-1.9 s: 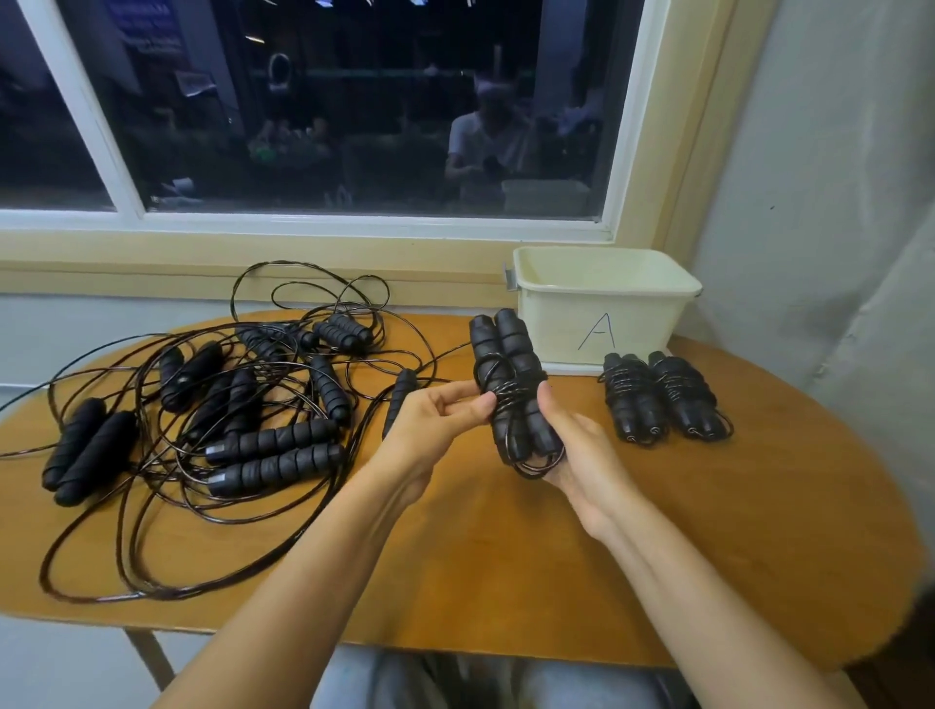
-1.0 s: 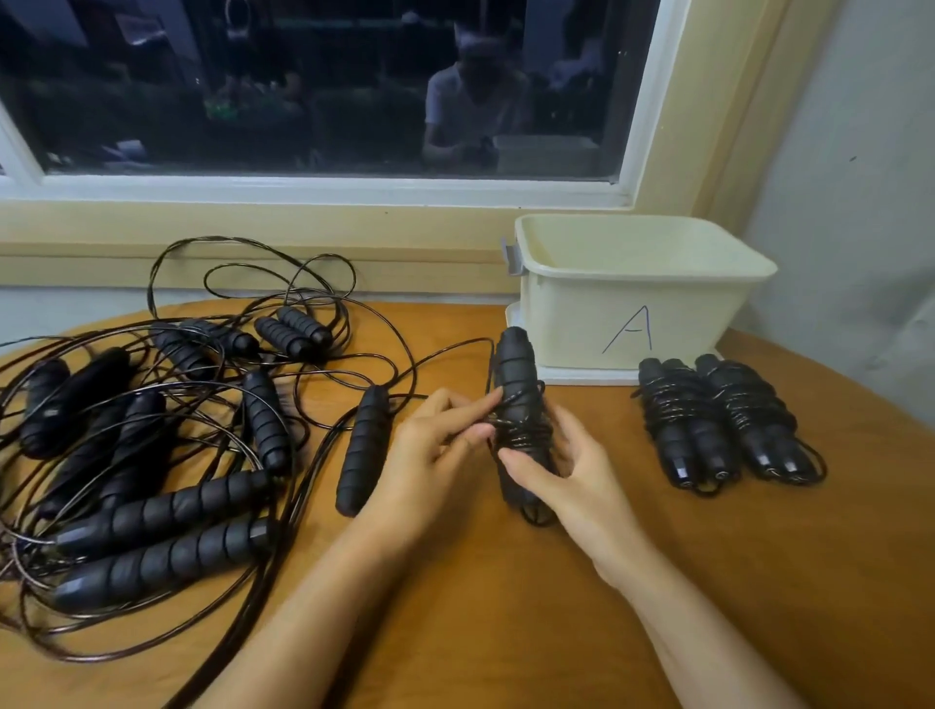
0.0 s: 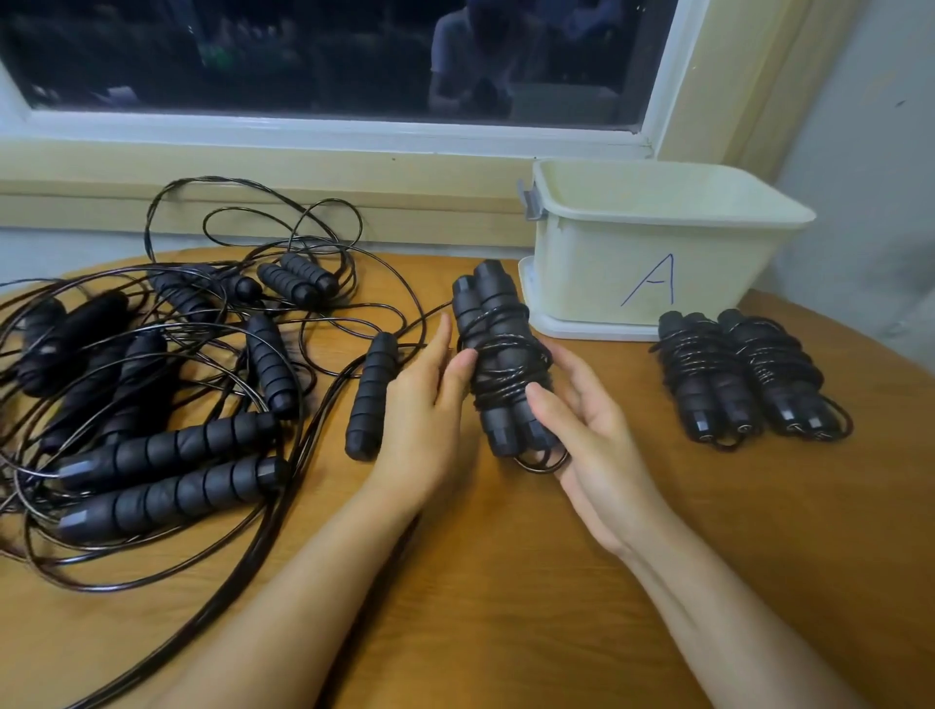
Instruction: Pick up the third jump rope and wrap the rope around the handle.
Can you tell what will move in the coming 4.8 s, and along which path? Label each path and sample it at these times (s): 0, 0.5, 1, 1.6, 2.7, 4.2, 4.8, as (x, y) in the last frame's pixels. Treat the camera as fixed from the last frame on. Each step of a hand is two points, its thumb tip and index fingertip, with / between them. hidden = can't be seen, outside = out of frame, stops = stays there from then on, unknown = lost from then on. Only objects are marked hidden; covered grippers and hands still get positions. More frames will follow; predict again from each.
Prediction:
black jump rope wound around its handles: (504, 363) (511, 364) (522, 370) (537, 372) (516, 371) (526, 369) (537, 367)
left hand: (472, 343)/(451, 305) (490, 364)/(463, 313) (489, 367)/(469, 313) (511, 389)/(492, 313) (494, 371)/(497, 338) (501, 384)/(488, 335) (510, 386)/(504, 336)
right hand: (523, 389)/(528, 340) (554, 378)/(559, 328) (568, 381)/(564, 333) (511, 406)/(536, 348) (510, 408)/(505, 355) (563, 382)/(563, 324) (487, 420)/(560, 327)

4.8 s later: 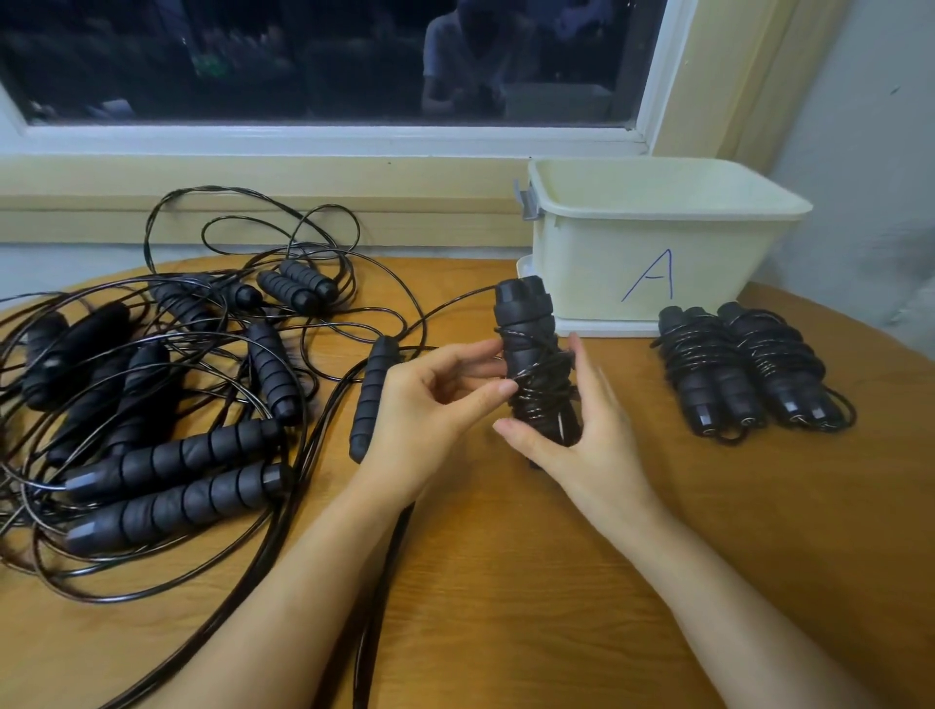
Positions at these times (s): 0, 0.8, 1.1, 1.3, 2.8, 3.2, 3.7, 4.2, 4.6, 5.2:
black jump rope wound around its handles: (538, 365) (524, 367) (516, 364) (518, 365) (529, 363) (559, 366) (532, 374) (524, 367) (529, 372) (526, 380)
left hand: (511, 386)/(503, 336) (487, 369)/(489, 324) (486, 365)/(499, 354) (483, 363)/(491, 352) (497, 371)/(491, 331) (511, 382)/(521, 334) (488, 373)/(477, 327) (493, 373)/(503, 354) (499, 381)/(502, 354) (489, 374)/(484, 351)
right hand: (489, 420)/(560, 325) (516, 405)/(515, 352) (515, 401)/(535, 328) (501, 419)/(526, 333) (506, 412)/(552, 318) (511, 412)/(561, 335) (518, 412)/(533, 343) (516, 409)/(521, 347) (530, 397)/(529, 353) (541, 391)/(561, 326)

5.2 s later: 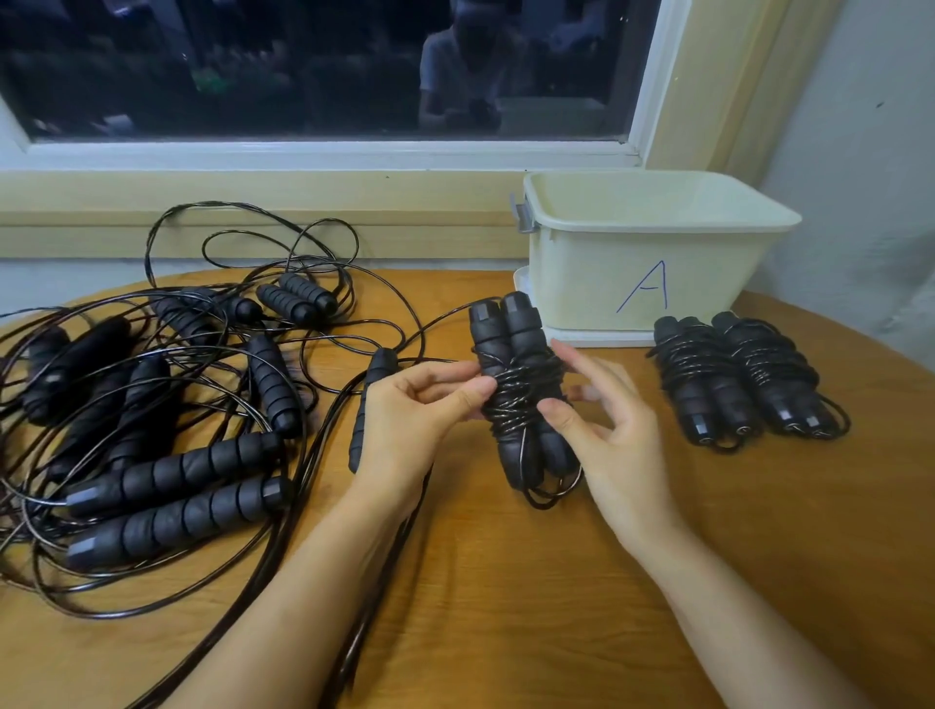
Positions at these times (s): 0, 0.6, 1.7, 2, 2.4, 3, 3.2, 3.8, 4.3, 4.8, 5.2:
black jump rope wound around its handles: (523, 392) (549, 379) (517, 393) (519, 386) (524, 382) (536, 382) (553, 378) (532, 390) (521, 399) (537, 393) (528, 395)
left hand: (487, 386)/(482, 364) (514, 411)/(511, 356) (483, 382)/(495, 384) (482, 384)/(493, 364) (486, 382)/(490, 373) (514, 410)/(510, 379) (519, 422)/(531, 381) (496, 394)/(486, 344) (493, 393)/(492, 369) (493, 391)/(498, 355) (500, 387)/(480, 352)
right hand: (539, 403)/(557, 338) (497, 442)/(574, 334) (504, 428)/(518, 357) (524, 408)/(545, 347) (545, 387)/(558, 329) (493, 443)/(562, 323) (523, 423)/(579, 331) (505, 424)/(535, 352) (519, 414)/(534, 341) (553, 392)/(540, 339) (554, 385)/(562, 330)

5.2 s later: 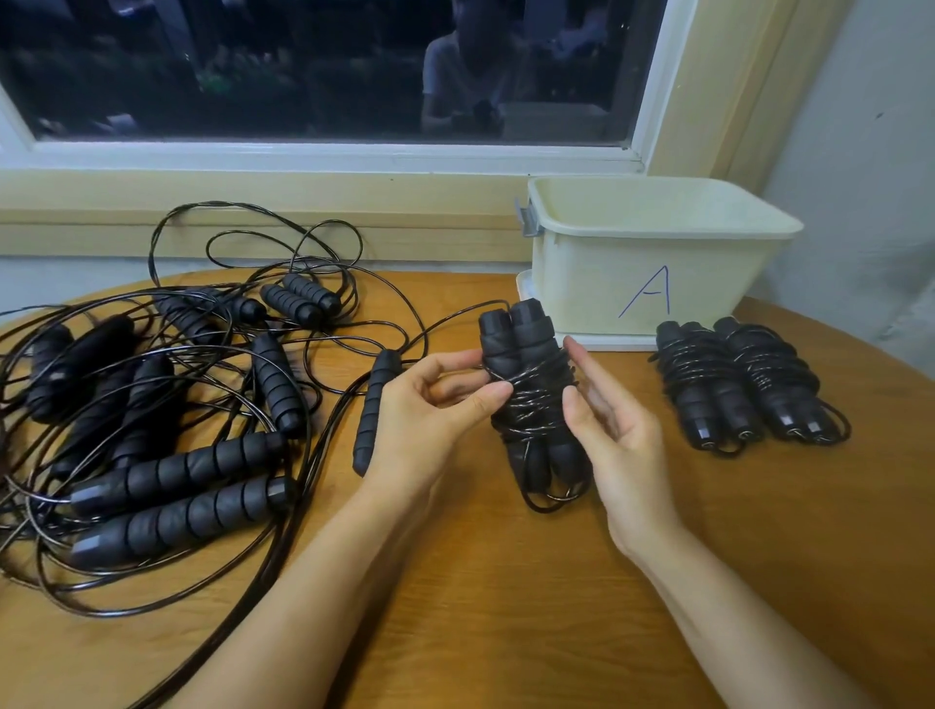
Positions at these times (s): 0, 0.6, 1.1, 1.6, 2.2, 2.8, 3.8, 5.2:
black jump rope wound around its handles: (533, 398) (531, 394) (551, 386) (534, 395) (536, 395) (518, 399) (546, 395) (613, 354)
left hand: (506, 390)/(486, 354) (528, 396)/(493, 364) (515, 403)/(504, 360) (504, 399)/(493, 352) (507, 387)/(498, 385) (464, 352)/(452, 400) (506, 378)/(509, 413) (477, 388)/(462, 355)
right hand: (560, 388)/(568, 333) (485, 465)/(560, 335) (517, 432)/(559, 338) (508, 436)/(534, 346) (520, 436)/(526, 353) (532, 451)/(499, 376) (532, 440)/(540, 347) (588, 378)/(638, 307)

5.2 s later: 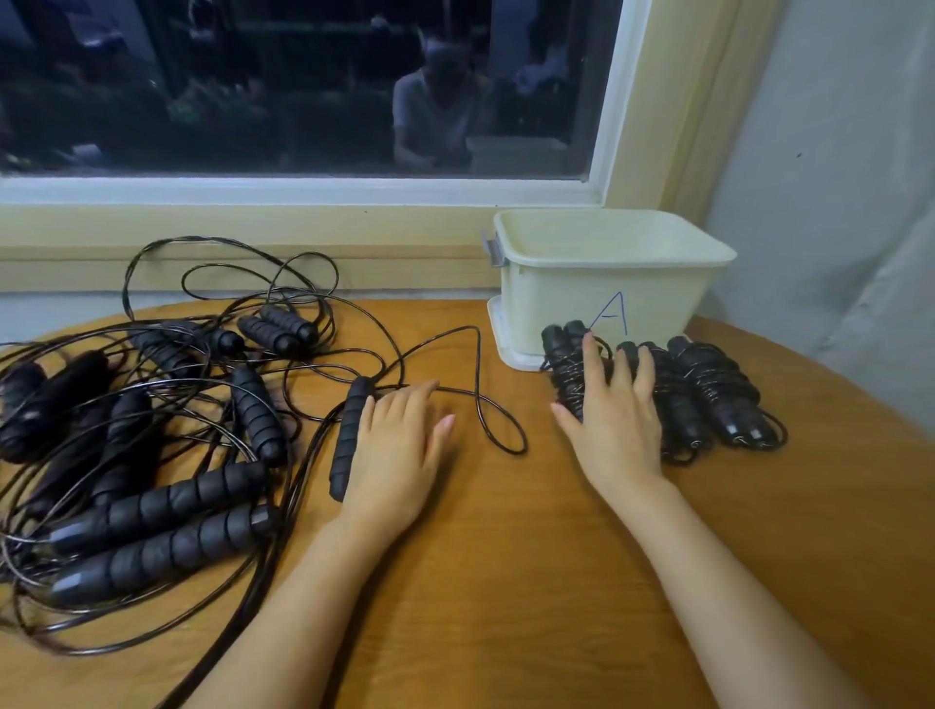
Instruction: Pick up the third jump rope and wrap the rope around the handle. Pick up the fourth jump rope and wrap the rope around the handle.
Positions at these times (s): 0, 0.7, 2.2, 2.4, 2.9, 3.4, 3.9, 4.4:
black jump rope wound around its handles: (576, 374) (598, 394) stops
loose black jump rope with foam handles: (349, 436) (351, 394) (399, 457) (410, 435) (456, 534) (468, 546) (400, 643) (294, 646)
left hand: (451, 411)/(436, 380) (424, 417)/(420, 388) (284, 399)/(234, 381) (304, 366)/(259, 356) (434, 471)/(422, 445) (423, 505)/(431, 487) (450, 538)/(420, 491) (373, 612)/(378, 535)
right hand: (554, 397)/(596, 330) (560, 404)/(586, 345) (401, 454)/(412, 410) (413, 438)/(425, 395) (469, 510)/(485, 468) (458, 551)/(487, 460) (501, 479)/(466, 437) (437, 523)/(451, 527)

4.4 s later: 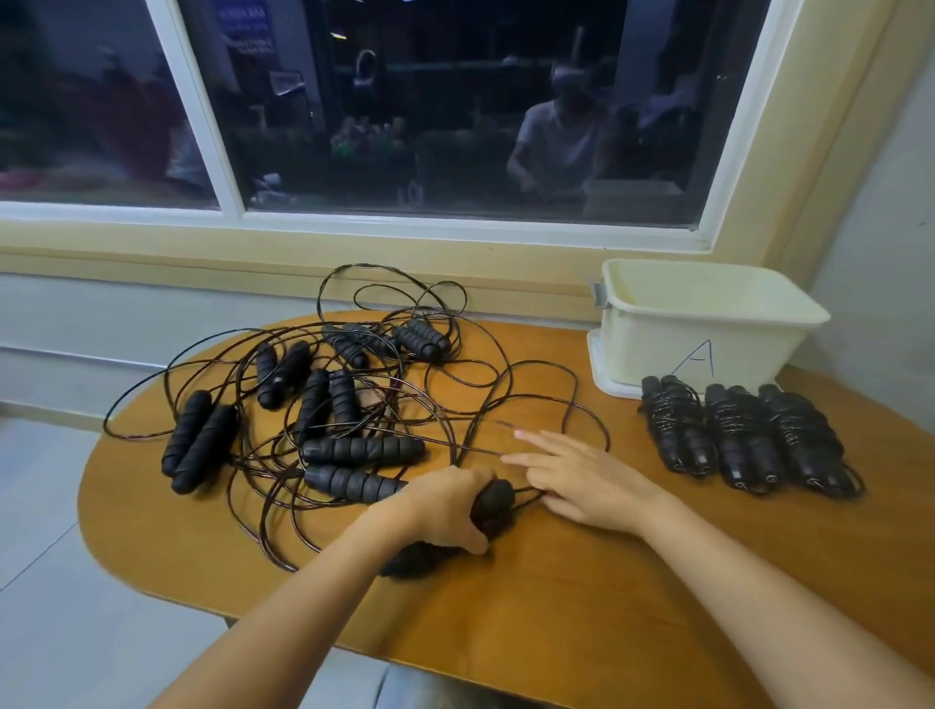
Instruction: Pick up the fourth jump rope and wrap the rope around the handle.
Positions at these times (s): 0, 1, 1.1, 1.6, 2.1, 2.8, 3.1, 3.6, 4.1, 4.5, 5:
loose black jump rope with foam handles: (460, 526) (535, 497) (577, 512) (666, 539) (688, 479) (688, 479) (688, 479) (682, 478) (639, 544) (639, 549) (632, 538)
loose black jump rope with foam handles: (359, 468) (359, 468) (359, 468) (359, 468) (359, 468) (414, 495) (414, 512) (415, 513) (420, 528) (419, 527) (414, 522)
left hand: (486, 543)/(491, 495) (560, 470)/(540, 446) (588, 496)/(581, 462) (522, 459)/(518, 441) (490, 411)/(485, 409) (448, 394)/(432, 405) (447, 392)/(422, 408) (455, 401)/(439, 405) (442, 359)/(441, 356) (443, 345)/(439, 339) (459, 286)/(450, 267)
right hand: (534, 496)/(544, 500) (560, 427)/(553, 434) (537, 438)/(536, 442) (610, 503)/(614, 455) (521, 434)/(502, 392) (513, 389)/(505, 331) (512, 366)/(473, 309) (472, 397)/(465, 404) (536, 350)/(542, 292) (505, 338)/(487, 280) (527, 323)/(534, 329)

